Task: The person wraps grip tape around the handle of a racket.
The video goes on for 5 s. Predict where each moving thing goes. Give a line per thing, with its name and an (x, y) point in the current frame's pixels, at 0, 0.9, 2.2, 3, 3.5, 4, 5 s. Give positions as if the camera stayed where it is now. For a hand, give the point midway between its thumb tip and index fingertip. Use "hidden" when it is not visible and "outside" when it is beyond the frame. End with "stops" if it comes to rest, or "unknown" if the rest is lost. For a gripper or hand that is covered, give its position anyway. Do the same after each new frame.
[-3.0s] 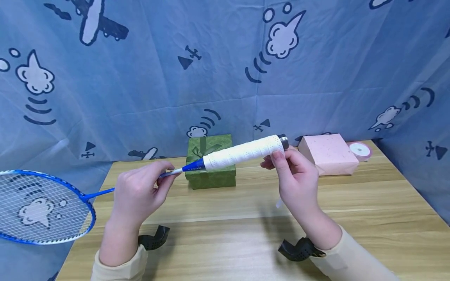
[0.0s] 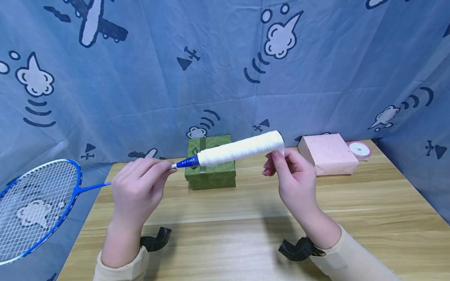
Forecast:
left hand: (182, 165) (185, 170) (185, 173) stops

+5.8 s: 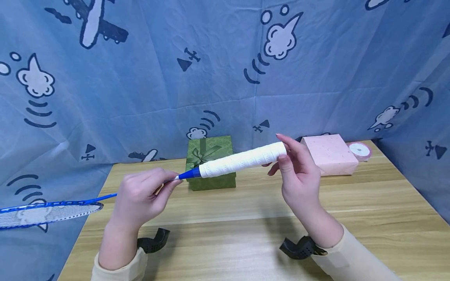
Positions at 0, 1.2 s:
blue badminton racket: (176, 178) (185, 180)

